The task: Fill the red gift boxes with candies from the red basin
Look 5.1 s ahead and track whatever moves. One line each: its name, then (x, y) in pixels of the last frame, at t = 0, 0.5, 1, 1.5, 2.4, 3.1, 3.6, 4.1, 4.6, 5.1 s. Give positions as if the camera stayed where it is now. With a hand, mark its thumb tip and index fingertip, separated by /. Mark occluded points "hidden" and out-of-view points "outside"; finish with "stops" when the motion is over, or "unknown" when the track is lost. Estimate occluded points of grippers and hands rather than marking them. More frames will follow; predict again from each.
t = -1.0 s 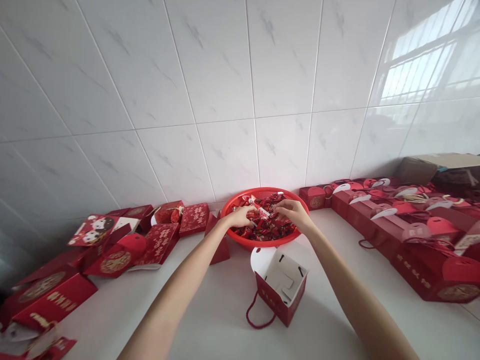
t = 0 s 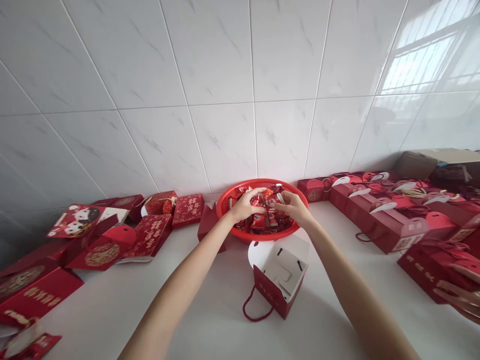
handful of red wrapped candies: (281, 199) (283, 196) (277, 199) (282, 196) (281, 197) (287, 193) (285, 194) (285, 196) (292, 199) (290, 240)
red wrapped candy: hidden hidden hidden hidden hidden hidden hidden (248, 203) (263, 213) (281, 285)
left hand: (268, 211)/(271, 189) (268, 202)/(270, 196) (265, 200)/(264, 195) (266, 213)/(268, 205) (258, 197)/(258, 199) (257, 226)/(261, 225) (255, 221)/(254, 218) (252, 195)/(254, 193) (259, 216)/(264, 202) (260, 273)/(263, 259)
right hand: (268, 203)/(278, 204) (273, 201)/(278, 199) (265, 199)/(267, 203) (276, 190)/(279, 194) (273, 194)/(274, 194) (279, 190)/(282, 191) (278, 191)/(282, 192) (278, 190)/(281, 191) (285, 195)/(286, 194) (290, 252)/(277, 249)

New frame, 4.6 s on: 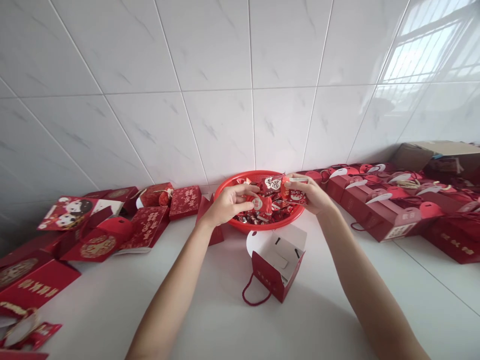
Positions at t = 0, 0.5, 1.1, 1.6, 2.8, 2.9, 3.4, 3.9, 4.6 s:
red gift box with cord handles: (277, 266) (277, 266) (275, 274) (275, 275) (278, 282) (275, 284) (277, 287) (278, 288) (274, 270)
handful of red wrapped candies: (291, 190) (288, 230) (278, 236) (278, 242) (279, 286) (279, 286) hidden hidden hidden
red wrapped candy: (262, 204) (280, 273) (280, 273) (280, 273) (280, 273) (280, 273) hidden hidden hidden
left hand: (258, 207)/(262, 193) (258, 262)/(261, 249) (252, 275)/(261, 248) (251, 275)/(260, 253) (257, 286)/(265, 246) (262, 276)/(268, 244) (266, 273)/(269, 250) (274, 285)/(265, 272) (267, 256)/(265, 243)
right hand: (284, 186)/(285, 186) (288, 242)/(276, 239) (271, 253)/(268, 244) (280, 249)/(274, 256) (303, 287)/(293, 273) (300, 289)/(285, 277) (296, 302)/(295, 280) (289, 282)/(296, 266) (296, 230)/(300, 235)

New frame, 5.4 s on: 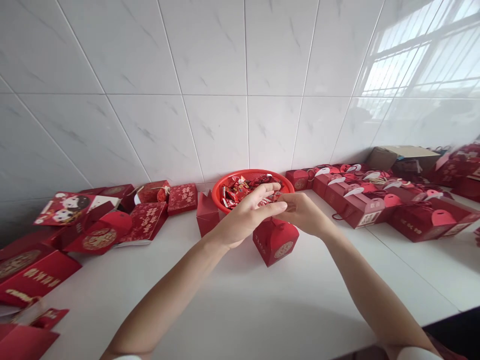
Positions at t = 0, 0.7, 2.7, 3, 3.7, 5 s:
red gift box with cord handles: (275, 238) (334, 225) hidden hidden hidden hidden
red gift box with gold emblem and rounded flaps: (98, 232) (98, 232) (98, 232) (98, 232) hidden (259, 265)
left hand: (286, 203)/(284, 186) (266, 237)/(268, 230) (204, 226)/(207, 229) (131, 194)/(112, 192) unknown
right hand: (269, 213)/(283, 216) (364, 193)/(372, 194) unknown

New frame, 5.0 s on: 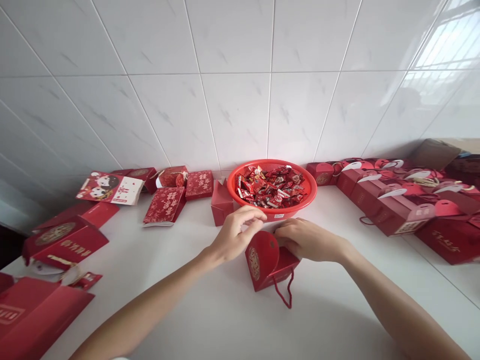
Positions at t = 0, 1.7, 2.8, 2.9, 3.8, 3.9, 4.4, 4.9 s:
red gift box with gold emblem and rounded flaps: (271, 260) (266, 258) (276, 248) (277, 247) (271, 248) stops
left hand: (261, 222)/(268, 223) (257, 282)/(256, 217) (268, 260)/(268, 214) (268, 256)/(267, 214) (281, 201)/(275, 196) (281, 193)/(275, 190) (286, 177)/(281, 180) (263, 175)/(263, 179)

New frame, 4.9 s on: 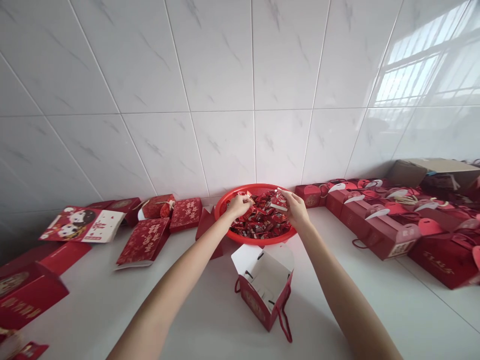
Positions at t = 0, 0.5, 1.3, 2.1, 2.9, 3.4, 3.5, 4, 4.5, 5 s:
handful of red and white wrapped candies: (281, 199) (282, 198) (281, 200) (295, 196) (294, 196) (290, 196) (290, 197) stops
left hand: (253, 201)/(254, 206) (261, 224)/(257, 219) (268, 205)/(278, 193) (266, 219)/(267, 220) (271, 235)/(281, 232) (260, 207)/(264, 207) (258, 203)/(261, 204) (251, 200)/(255, 201) (254, 205)/(263, 205) (266, 223)/(265, 223)
right hand: (279, 189)/(280, 194) (277, 190)/(277, 195) (273, 195)/(274, 194) (291, 191)/(297, 192) (291, 191)/(296, 192) (288, 193)/(293, 193) (285, 193)/(290, 193) (279, 194)/(286, 195) stops

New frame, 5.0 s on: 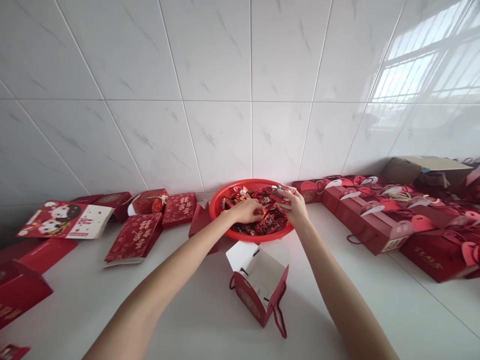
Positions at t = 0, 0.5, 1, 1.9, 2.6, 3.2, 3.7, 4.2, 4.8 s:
left hand: (262, 220)/(262, 219) (266, 207)/(266, 210) (268, 205)/(269, 206) (253, 233)/(265, 224) (256, 207)/(264, 206) (247, 199)/(255, 199) (259, 228)/(261, 226) (256, 233)/(256, 230) (258, 237)/(257, 228)

